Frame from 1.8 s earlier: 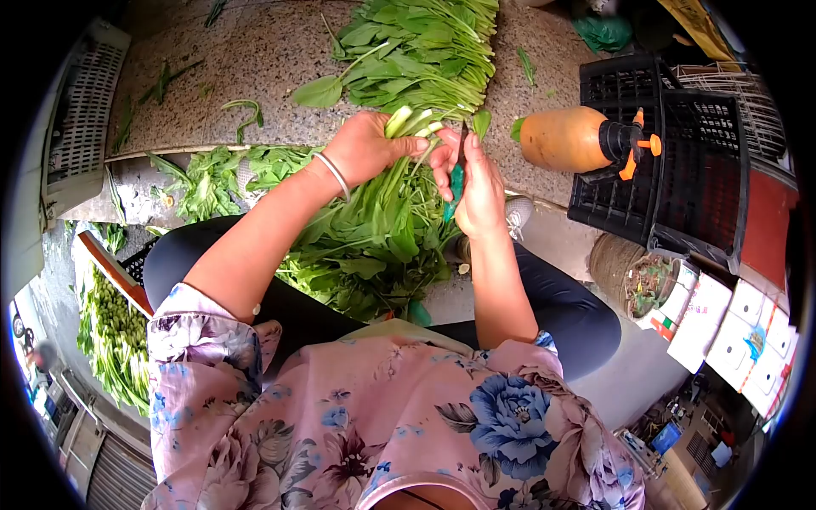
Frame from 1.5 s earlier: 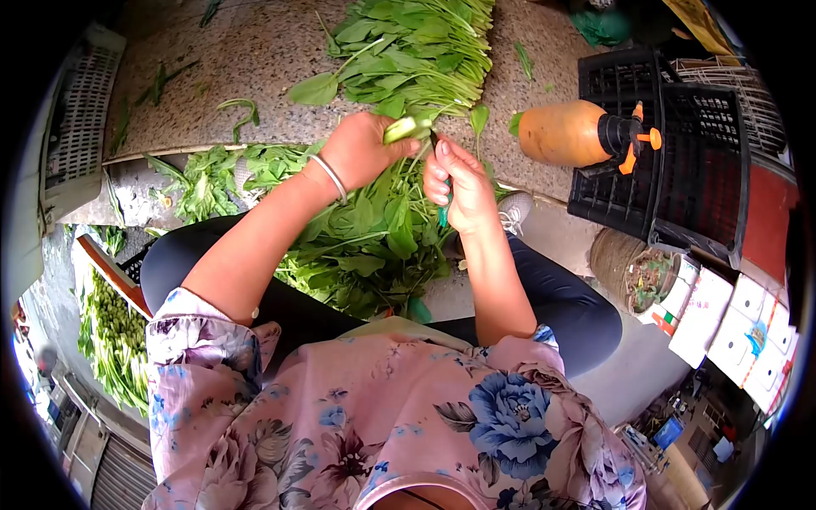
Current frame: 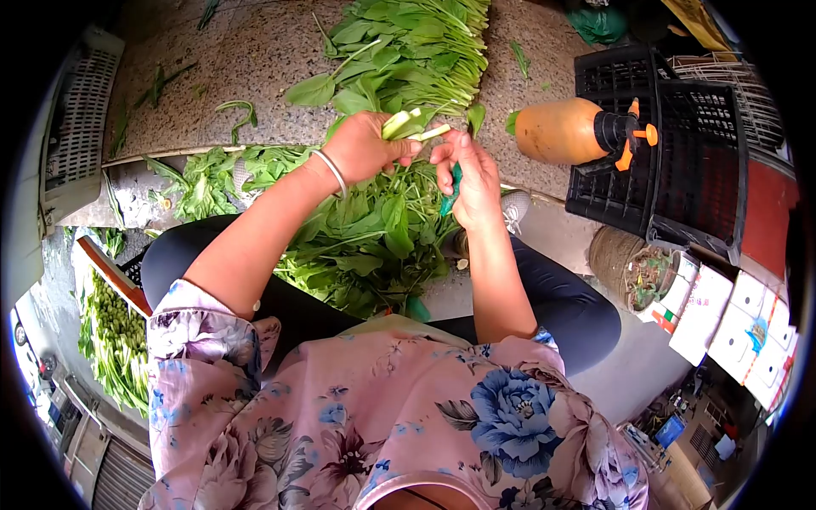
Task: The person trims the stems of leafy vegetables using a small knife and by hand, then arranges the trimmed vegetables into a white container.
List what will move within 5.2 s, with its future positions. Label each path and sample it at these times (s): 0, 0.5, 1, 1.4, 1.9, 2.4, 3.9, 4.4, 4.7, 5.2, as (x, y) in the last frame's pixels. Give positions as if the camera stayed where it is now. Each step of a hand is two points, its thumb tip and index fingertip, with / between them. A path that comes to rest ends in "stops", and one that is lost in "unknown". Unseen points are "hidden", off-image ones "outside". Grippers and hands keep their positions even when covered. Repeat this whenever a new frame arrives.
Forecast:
small green-handled knife: (455, 176) (435, 227) (397, 150) (398, 169) (411, 181) (428, 197) (454, 167) (465, 129) (469, 130) (505, 174)
bunch of leafy greens: (376, 143) (336, 130) (290, 109) (331, 146) (354, 154) (358, 156) (360, 187) (349, 179) (348, 174) (346, 153)
leafy green stalk: hidden hidden (364, 129) (366, 168) (402, 199) (388, 162) hidden hidden hidden hidden
leafy green stalk: hidden hidden hidden hidden hidden hidden hidden (425, 83) (423, 87) (424, 162)
left hand: (418, 148)/(413, 143) (373, 139)/(364, 138) (322, 101)/(307, 97) (356, 155)/(371, 135) (385, 169)/(382, 154) (398, 154)/(385, 149) (384, 207)/(381, 194) (374, 196)/(371, 172) (371, 191)/(368, 168) (378, 163)/(368, 145)
right hand: (459, 136)/(443, 137) (408, 192)/(390, 194) (388, 157)/(404, 148) (376, 176)/(382, 170) (429, 191)/(431, 187) (440, 157)/(424, 144) (451, 129)/(443, 127) (467, 90)/(468, 99) (461, 102)/(464, 108) (477, 153)/(488, 149)

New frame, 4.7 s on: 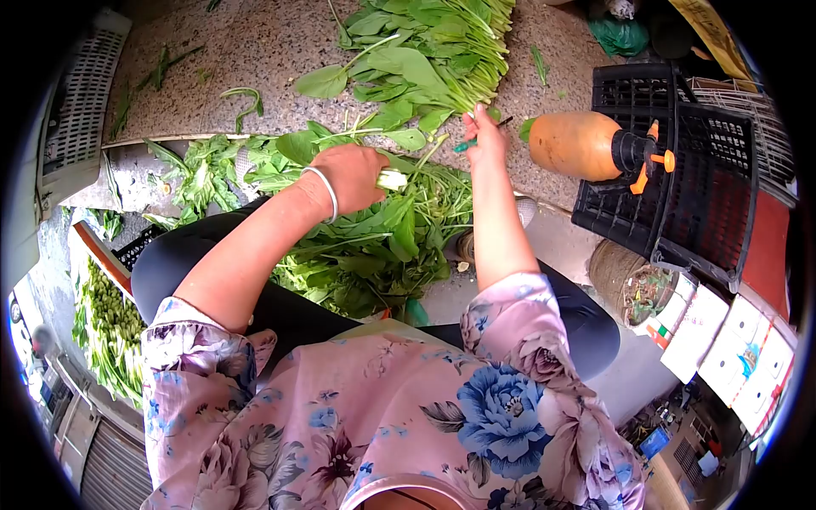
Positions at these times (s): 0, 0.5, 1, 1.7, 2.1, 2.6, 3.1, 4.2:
small green-handled knife: (483, 135) (519, 187) (482, 197) (465, 209) (455, 220) (455, 231) (453, 212) (446, 224)
bunch of leafy greens: (357, 176) (357, 154) (368, 166) (376, 187) (373, 188) (373, 183) (368, 174) (376, 186)
leafy green stalk: (440, 87) (438, 169) (390, 209) (383, 201) hidden hidden hidden hidden
left hand: (380, 196)/(378, 171) (390, 168)/(381, 147) (409, 184)/(408, 169) (417, 185)/(421, 152) (415, 179)/(417, 148) (402, 188)/(401, 143) (388, 188)/(412, 164) (405, 196)/(389, 146)
right hand: (477, 105)/(480, 112) (493, 164)/(504, 160) (443, 186)/(454, 176) (484, 166)/(449, 158) (455, 183)/(446, 158) (441, 195)/(432, 171) (432, 188)/(427, 196) (439, 194)/(429, 172)

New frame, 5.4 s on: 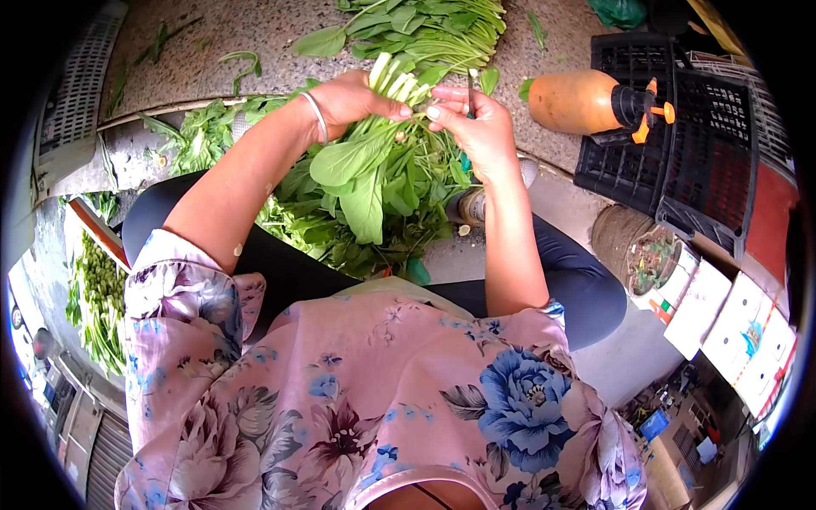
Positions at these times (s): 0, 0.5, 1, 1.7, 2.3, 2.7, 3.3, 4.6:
small green-handled knife: (468, 124) (500, 116) (507, 168) (464, 116) (476, 102) (479, 97) (493, 86) (456, 156)
bunch of leafy greens: (380, 125) (379, 122) (369, 107) (380, 130) (359, 119) (368, 113) (369, 120) (366, 127)
leafy green stalk: hidden hidden hidden hidden hidden (439, 51) (443, 51) (400, 124)
left hand: (413, 112)/(417, 103) (420, 100)/(426, 96) (401, 73)/(411, 63) (421, 126)/(424, 112) (393, 123)/(391, 108) (398, 117)/(380, 84) (396, 125)/(381, 90) (409, 132)/(402, 105)
right hand: (431, 109)/(433, 92) (493, 78)/(492, 72) (466, 155)/(472, 147) (436, 83)/(436, 81) (506, 109)/(506, 124) (482, 60)/(485, 59) (487, 60)/(486, 65) (466, 118)/(438, 107)

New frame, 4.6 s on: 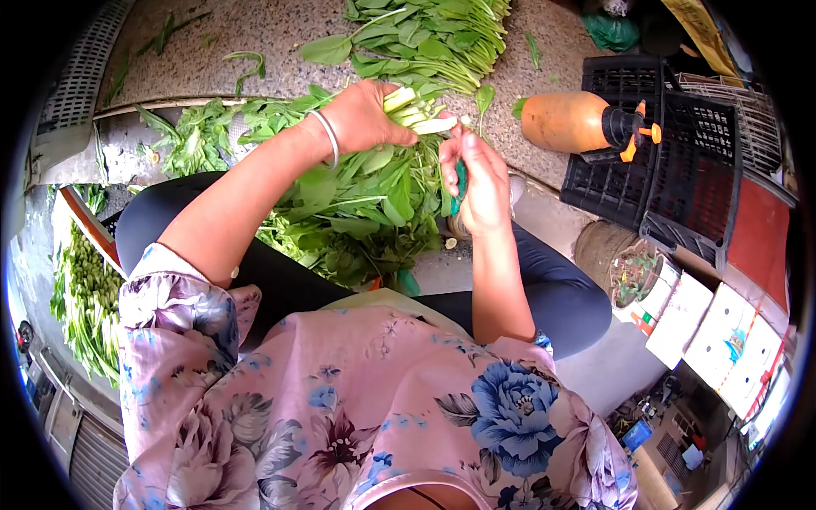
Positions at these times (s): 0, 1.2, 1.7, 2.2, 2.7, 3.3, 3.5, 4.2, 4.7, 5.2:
small green-handled knife: (460, 170) (445, 174) (461, 167) (464, 165) (477, 122) (498, 115) (511, 140) (460, 176) (466, 126) (499, 137)
bunch of leafy greens: (374, 136) (364, 142) (355, 143) (358, 145) (376, 146) (366, 124) (376, 113) (385, 139) (373, 148) (373, 135)
small leafy sprig: hidden hidden (388, 182) (400, 204) hidden hidden hidden hidden hidden hidden
left hand: (416, 144)/(409, 117) (401, 151)/(383, 129) (398, 149)/(382, 127) (392, 152)/(375, 109) (403, 147)/(395, 137) (400, 146)/(396, 124) (414, 132)/(417, 112) (420, 138)/(416, 117) (413, 147)/(405, 132) (401, 145)/(397, 128)
right hand: (473, 134)/(444, 121) (432, 144)/(440, 124) (442, 139)/(437, 142) (442, 139)/(443, 145) (483, 86)/(483, 88) (489, 89)/(497, 95) (493, 114)/(503, 117) (466, 137)/(447, 126) (471, 89)/(472, 94) (487, 112)/(493, 108)

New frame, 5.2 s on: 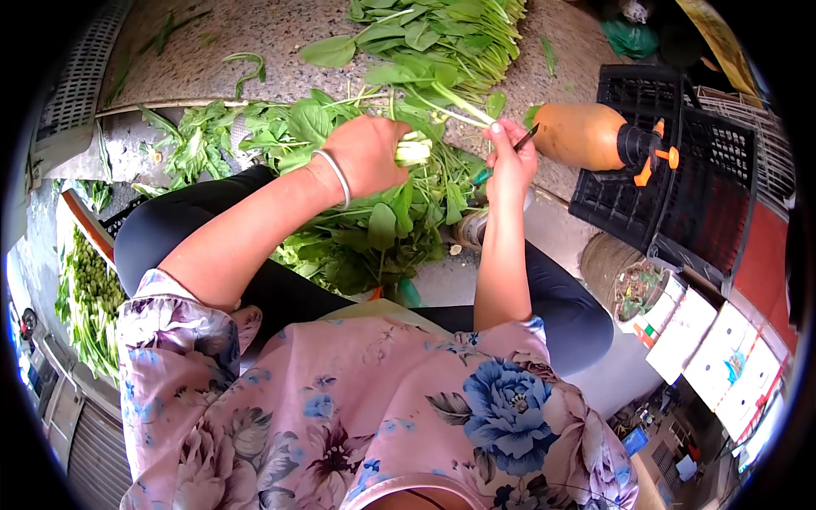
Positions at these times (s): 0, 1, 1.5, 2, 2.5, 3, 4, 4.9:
small green-handled knife: (507, 153) (471, 215) (465, 213) (486, 113) (488, 131) (495, 180) (457, 211) (483, 112)
bunch of leafy greens: (372, 153) (396, 171) (395, 178) (385, 173) (379, 175) (395, 171) (394, 172) (385, 167)
leafy green stalk: (444, 97) (423, 171) hidden hidden hidden hidden hidden hidden
leafy green stalk: hidden hidden hidden (432, 83) (427, 84) (426, 206) hidden hidden
left hand: (401, 165)/(398, 144) (436, 173)/(436, 150) (430, 181)/(429, 162) (430, 181)/(433, 157) (417, 192)/(410, 171) (440, 179)/(437, 158) (435, 173)/(438, 145) (423, 177)/(426, 158)
right hand: (496, 126)/(503, 121) (470, 176)/(464, 145) (467, 181)/(452, 160) (492, 88)/(491, 87) (472, 107)/(479, 109) (476, 154)/(477, 148) (473, 168)/(457, 181) (470, 109)/(480, 102)

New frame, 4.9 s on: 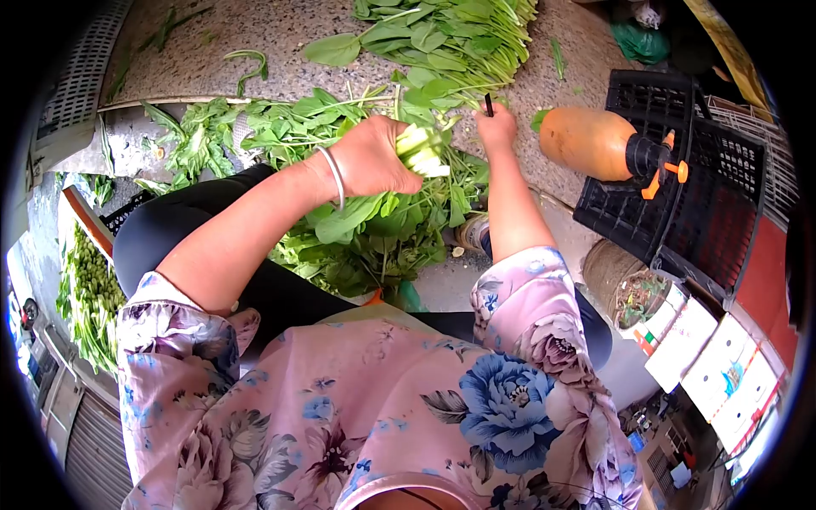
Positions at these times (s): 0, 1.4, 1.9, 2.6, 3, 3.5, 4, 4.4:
small green-handled knife: (490, 115) (468, 216) (499, 102) (486, 209) (479, 206) (469, 212) (468, 203) (486, 122)
bunch of leafy greens: (386, 175) (400, 178) (390, 169) (398, 172) (409, 181) (404, 179) (402, 180) (396, 180)
left hand: (425, 186)/(429, 166) (424, 186)/(431, 164) (416, 180)/(418, 157) (429, 183)/(442, 163) (448, 194)/(453, 168) (439, 195)/(446, 170) stops
right hand: (477, 111)/(487, 104) (466, 179)/(460, 195) (483, 98)/(492, 93) (457, 184)/(461, 178) (497, 173)/(467, 159) (470, 173)/(464, 155) (479, 174)/(458, 151) (469, 115)/(491, 99)

